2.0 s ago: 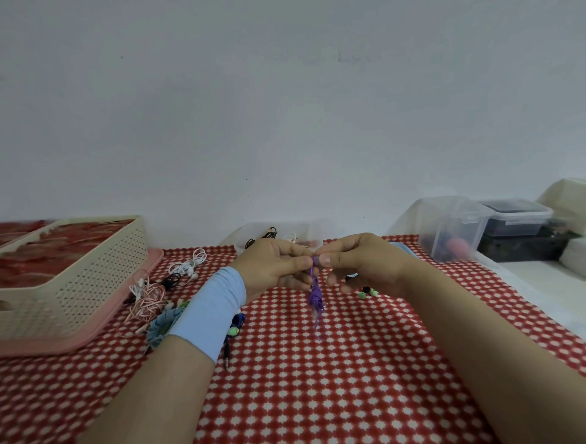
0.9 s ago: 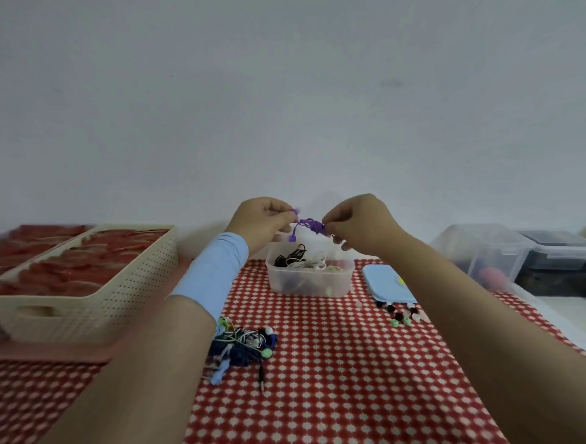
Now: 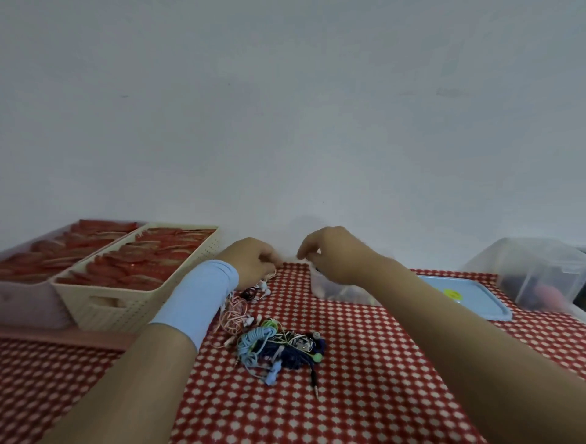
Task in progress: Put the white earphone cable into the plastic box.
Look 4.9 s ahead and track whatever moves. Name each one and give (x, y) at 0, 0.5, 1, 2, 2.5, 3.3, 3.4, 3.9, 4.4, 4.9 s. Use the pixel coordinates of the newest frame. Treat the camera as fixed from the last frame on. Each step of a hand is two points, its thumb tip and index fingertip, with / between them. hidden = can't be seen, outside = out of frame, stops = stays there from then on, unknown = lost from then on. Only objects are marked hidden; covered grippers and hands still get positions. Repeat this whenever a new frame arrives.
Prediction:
white earphone cable: (264, 287) (255, 285) (262, 265) (378, 324) (392, 328) (402, 333) (404, 331) (396, 333) (397, 329) (404, 321)
left hand: (272, 265)/(282, 266) (236, 294)/(245, 268) (265, 270)/(266, 263) (387, 314)/(376, 321) (366, 352)/(377, 337) (407, 310)/(415, 312) (404, 304)/(413, 309) (380, 314)/(392, 319) (383, 310)/(391, 301) (396, 284)/(405, 285)
right hand: (312, 250)/(298, 256) (269, 285)/(239, 262) (261, 271)/(272, 270) (395, 316)/(394, 316) (439, 303)/(428, 303) (461, 326)/(457, 323) (454, 315)/(453, 320) (421, 304)/(409, 306) (407, 307)/(400, 307) (396, 298)/(396, 303)

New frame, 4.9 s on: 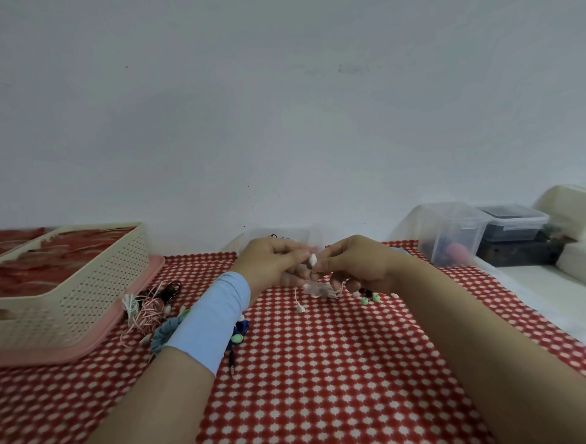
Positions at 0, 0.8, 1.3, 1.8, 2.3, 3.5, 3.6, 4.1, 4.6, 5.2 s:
white earphone cable: (317, 289) (310, 292) (314, 292) (315, 295) (315, 295) (319, 302) (319, 300) (320, 308) (319, 306) (314, 297)
white silicone ear tip: (320, 259) (314, 251) (311, 248) (311, 258) (307, 253) (318, 264) (321, 260) (335, 329) (324, 347) (300, 316)
left hand: (310, 256)/(317, 255) (303, 252)/(304, 246) (304, 254)/(310, 251) (307, 261)/(312, 259) (304, 254)/(308, 255) (315, 266)/(318, 265) (318, 265)/(320, 262) (333, 292)/(339, 287) (292, 320)/(301, 312) (299, 259)/(301, 256)
right hand: (313, 269)/(313, 274) (317, 253)/(310, 254) (311, 249)/(301, 251) (311, 258)/(301, 260) (309, 257)/(306, 252) (319, 264)/(315, 264) (323, 259)/(319, 259) (369, 291)/(369, 276) (345, 269)/(340, 266) (313, 259)/(304, 261)

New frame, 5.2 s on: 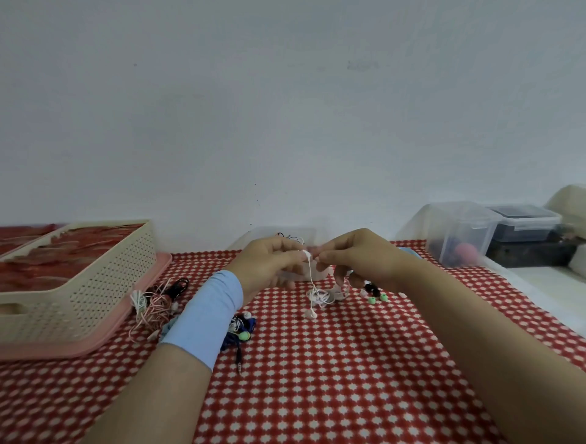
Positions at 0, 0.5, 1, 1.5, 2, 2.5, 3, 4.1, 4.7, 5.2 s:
white earphone cable: (321, 296) (316, 290) (318, 289) (319, 291) (320, 292) (319, 293) (318, 292) (323, 291) (311, 294) (307, 275)
white silicone ear tip: (308, 314) (307, 303) (317, 308) (321, 309) (325, 311) (325, 310) (325, 310) (332, 312) (323, 307) hidden
white silicone ear tip: hidden (315, 246) (318, 245) (317, 246) (317, 253) (314, 250) (313, 249) (320, 254) (299, 248) (283, 246)
left hand: (306, 257)/(308, 254) (306, 258)/(307, 249) (309, 248)/(313, 244) (312, 250)/(317, 247) (313, 256)/(318, 254) (312, 254)/(314, 250) (308, 251)/(312, 249) (313, 257)/(320, 256) (296, 254)/(299, 238) (285, 256)/(286, 244)
right hand: (321, 257)/(311, 259) (320, 247)/(317, 245) (321, 248)/(315, 248) (320, 249)/(313, 250) (317, 256)/(315, 255) (316, 254)/(314, 250) (313, 251)/(311, 247) (320, 252)/(310, 256) (309, 280)/(314, 279) (319, 283)/(318, 280)

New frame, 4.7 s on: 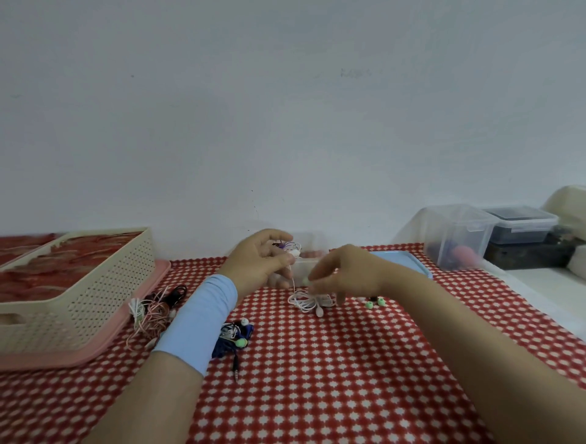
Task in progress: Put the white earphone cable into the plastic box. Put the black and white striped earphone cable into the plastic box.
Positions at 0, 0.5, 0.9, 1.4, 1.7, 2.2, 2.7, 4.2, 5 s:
white earphone cable: (309, 299) (304, 280) (294, 238) (288, 253) stops
black and white striped earphone cable: (231, 331) (231, 331) (231, 331) (231, 331) (231, 331) (241, 325) (241, 287) (302, 319) (294, 310)
white silicone ear tip: (296, 254) (280, 252) (264, 231) hidden hidden hidden hidden hidden hidden
left hand: (292, 260)/(295, 244) (281, 262)/(283, 250) (267, 232)/(266, 231) (266, 255)/(274, 262) (236, 258)/(247, 262) (226, 322)/(229, 316) (238, 267)/(239, 293) (316, 311)/(320, 305) (316, 278)/(319, 285)
right hand: (306, 286)/(311, 284) (316, 288)/(315, 286) (304, 237)/(303, 226) (296, 255)/(296, 257) (260, 257)/(252, 259) (246, 313)/(236, 313) (241, 286)/(251, 289) (361, 279)/(347, 283) (329, 265)/(324, 272)

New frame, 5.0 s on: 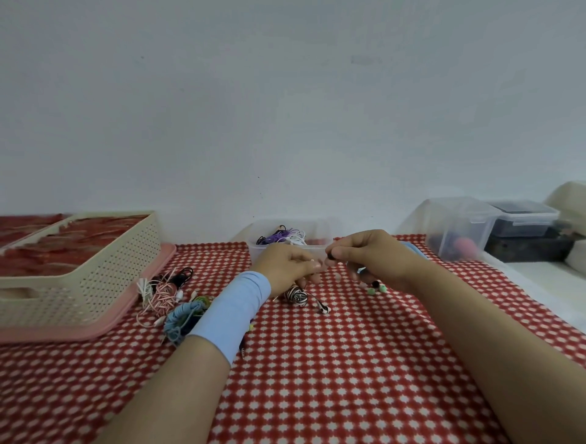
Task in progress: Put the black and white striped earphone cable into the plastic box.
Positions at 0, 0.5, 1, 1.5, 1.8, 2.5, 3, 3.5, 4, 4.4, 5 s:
black and white striped earphone cable: (298, 295) (305, 289) (307, 290) (309, 294) (318, 291) (318, 297) (316, 302) (319, 306) (317, 295) stops
black silicone ear tip: (331, 255) (323, 250) (321, 253) (323, 258) (325, 252) (327, 263) (328, 269) (327, 271) (322, 259) stops
left hand: (321, 263)/(323, 270) (311, 259)/(318, 249) (315, 255)/(320, 251) (319, 260)/(323, 256) (319, 255)/(321, 253) (320, 266)/(325, 260) (322, 270)/(325, 267) (323, 274)/(325, 269) (316, 264)/(322, 263) (317, 264)/(324, 259) (319, 259)/(327, 258)
right hand: (333, 251)/(328, 257) (326, 248)/(321, 255) (325, 248)/(319, 256) (324, 254)/(320, 262) (328, 248)/(322, 254) (331, 266)/(322, 266) (330, 271)/(321, 271) (328, 273)/(327, 269) (324, 262)/(321, 260) (325, 259)/(324, 258) (327, 258)/(319, 260)

